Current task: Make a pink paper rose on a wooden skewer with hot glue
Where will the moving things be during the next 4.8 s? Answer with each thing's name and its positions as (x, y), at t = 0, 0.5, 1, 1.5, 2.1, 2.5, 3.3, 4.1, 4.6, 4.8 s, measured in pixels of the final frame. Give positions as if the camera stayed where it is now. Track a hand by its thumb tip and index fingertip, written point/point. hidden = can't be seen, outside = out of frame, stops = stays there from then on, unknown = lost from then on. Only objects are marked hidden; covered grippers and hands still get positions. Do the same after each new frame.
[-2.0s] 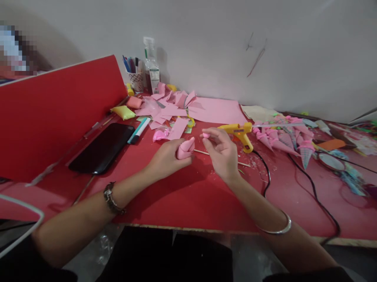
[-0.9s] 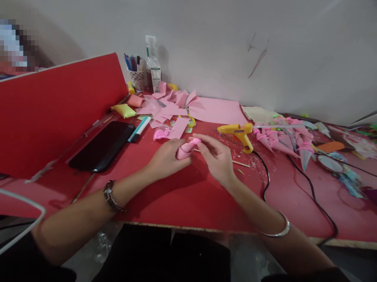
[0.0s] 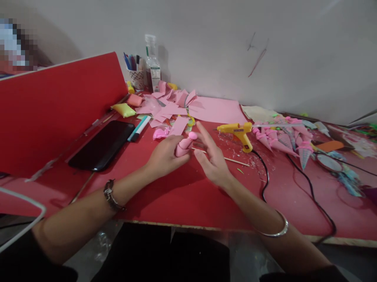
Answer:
pink paper cone with swirl top: (184, 146) (184, 146) (182, 145) (172, 146) (178, 150) (178, 144) (180, 141) (182, 143) (184, 148) (185, 148)
bright pink clay ball: (193, 136) (192, 135) (189, 134) (174, 123) (182, 126) (184, 129) (186, 128) (187, 131) (193, 137) (194, 138)
small pink clay lump: hidden hidden hidden (183, 143) (194, 141) (200, 139) (192, 143) (193, 147) hidden hidden
left hand: (187, 152)/(185, 152) (187, 151)/(186, 151) (186, 151)/(188, 150) (180, 133)/(190, 141) (189, 140)/(198, 142) (191, 148)/(190, 147) (194, 145)/(191, 145) (196, 149)/(190, 150) (190, 155)/(191, 152) (191, 154)/(190, 154)
right hand: (195, 149)/(193, 124) (193, 151)/(190, 127) (191, 152)/(189, 127) (192, 149)/(190, 139) (186, 152)/(185, 151) (199, 139)/(199, 141) (193, 149)/(190, 147) (212, 133)/(211, 128) (196, 146)/(191, 144) (194, 147)/(192, 149)

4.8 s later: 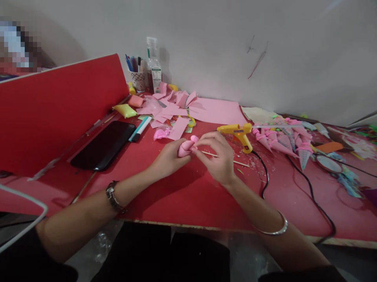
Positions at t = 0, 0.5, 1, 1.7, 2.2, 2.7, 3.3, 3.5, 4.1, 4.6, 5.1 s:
bright pink clay ball: (194, 139) (192, 136) (193, 137) (196, 140) (195, 140) (196, 141) (196, 141) (196, 141) (195, 141) (192, 136) (189, 130)
right hand: (195, 148)/(193, 149) (200, 143)/(199, 144) (203, 143)/(196, 136) (207, 139)/(206, 139) (201, 144)/(199, 140) (191, 149)/(188, 149) (192, 149)/(190, 150) (191, 150)/(187, 150) (192, 148)/(190, 147) (189, 149)/(189, 148) (198, 143)/(197, 139)

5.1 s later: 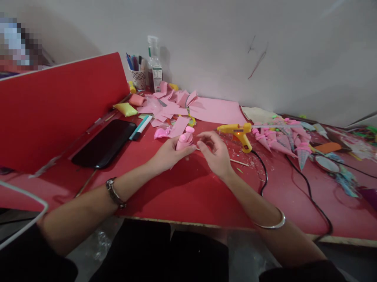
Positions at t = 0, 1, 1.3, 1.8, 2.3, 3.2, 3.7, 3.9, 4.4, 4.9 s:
pink paper cone with swirl top: (183, 143) (181, 142) (183, 143) (184, 147) (184, 149) (185, 149) (185, 150) (185, 151) (185, 150) (182, 144)
bright pink clay ball: (190, 129) (186, 127) (190, 130) (193, 132) (192, 133) (195, 136) (196, 138) (196, 140) (197, 139) (190, 130)
left hand: (197, 147)/(192, 150) (194, 144)/(187, 150) (195, 147)/(189, 150) (199, 151)/(190, 160) (197, 149)/(191, 164) (197, 155)/(188, 161) (198, 157)/(188, 161) (197, 158)/(193, 160) (197, 159)/(190, 162) (196, 150)/(185, 158)
right hand: (199, 142)/(198, 138) (198, 143)/(195, 145) (209, 135)/(203, 139) (203, 139)/(200, 144) (203, 140)/(201, 135) (195, 146)/(189, 145) (195, 149)/(191, 150) (193, 151)/(192, 153) (194, 152)/(191, 154) (195, 155)/(196, 148)

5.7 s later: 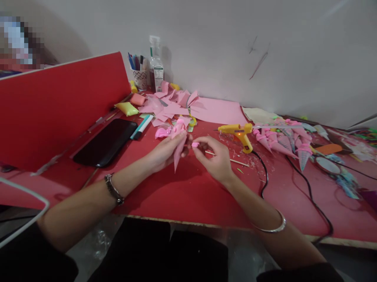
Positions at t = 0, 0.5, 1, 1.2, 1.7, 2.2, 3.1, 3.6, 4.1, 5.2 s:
pink paper cone with swirl top: (179, 143) (178, 139) (178, 138) (179, 138) (181, 138) (182, 139) (185, 143) (185, 143) (185, 144) (185, 150)
bright pink clay ball: (180, 121) (180, 118) (181, 118) (181, 118) (187, 122) (187, 121) (192, 127) (192, 128) (191, 128) (195, 136)
small pink clay lump: (195, 145) (194, 146) (195, 145) (196, 143) (194, 147) (192, 146) (192, 155) (191, 155) (191, 156) hidden
left hand: (190, 130)/(190, 140) (194, 137)/(182, 148) (194, 141)/(184, 148) (197, 141)/(185, 148) (197, 145)/(189, 154) (198, 143)/(186, 152) (198, 149)/(188, 160) (198, 149)/(189, 159) (199, 150)/(189, 159) (201, 163)/(188, 166)
right hand: (194, 148)/(192, 147) (193, 149)/(192, 151) (194, 147)/(193, 149) (197, 146)/(193, 145) (192, 150)/(191, 150) (202, 139)/(201, 141) (202, 139)/(198, 131) (202, 140)/(199, 135) (197, 144)/(192, 142) (193, 150)/(192, 151)

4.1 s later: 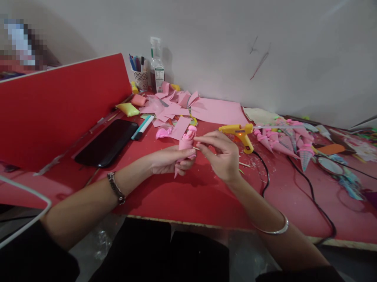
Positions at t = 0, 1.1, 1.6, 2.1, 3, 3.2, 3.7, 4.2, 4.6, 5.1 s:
pink paper cone with swirl top: (186, 144) (186, 151) (181, 139) (180, 137) (180, 152) (180, 152) (183, 151) (184, 148) (186, 149) (187, 145)
bright pink clay ball: (192, 128) (196, 136) (183, 121) (181, 119) (186, 131) (186, 131) (189, 133) (191, 130) (192, 132) (193, 133)
small pink clay lump: (192, 157) hidden (195, 148) (195, 146) hidden hidden hidden hidden hidden hidden
left hand: (199, 150)/(189, 159) (202, 164)/(188, 167) (199, 147)/(194, 151) (199, 145)/(192, 150) (185, 170)/(179, 173) (187, 171)/(179, 173) (193, 170)/(185, 172) (200, 165)/(190, 165) (200, 165)/(191, 163) (198, 155)/(197, 154)
right hand: (198, 145)/(193, 142) (193, 151)/(193, 151) (197, 149)/(194, 144) (195, 147)/(191, 148) (197, 151)/(195, 151) (196, 151)/(195, 151) (199, 146)/(195, 149) (199, 144)/(196, 139) (197, 144)/(194, 145) (198, 143)/(190, 141)

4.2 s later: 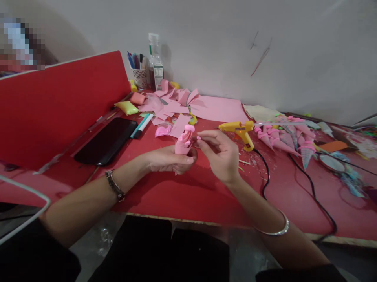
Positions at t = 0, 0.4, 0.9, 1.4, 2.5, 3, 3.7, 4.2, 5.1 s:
pink paper cone with swirl top: (183, 146) (185, 146) (186, 143) (188, 148) (187, 153) (182, 137) (180, 133) (186, 139) (189, 142)
bright pink clay ball: (190, 128) (191, 130) (193, 131) (196, 141) (196, 154) (188, 124) (183, 115) (193, 123) (198, 126)
left hand: (199, 162)/(189, 163) (200, 163)/(191, 161) (197, 153)/(197, 152) (195, 154)/(194, 153) (190, 151)/(188, 153) (196, 144)/(192, 148) (196, 141)/(186, 149) (198, 149)/(189, 155) (199, 153)/(188, 159)
right hand: (198, 142)/(195, 137) (196, 142)/(193, 143) (197, 141)/(189, 139) (196, 143)/(187, 142) (193, 150)/(190, 149) (204, 140)/(194, 136) (195, 145)/(194, 147) (200, 141)/(194, 139) (195, 146)/(190, 146)

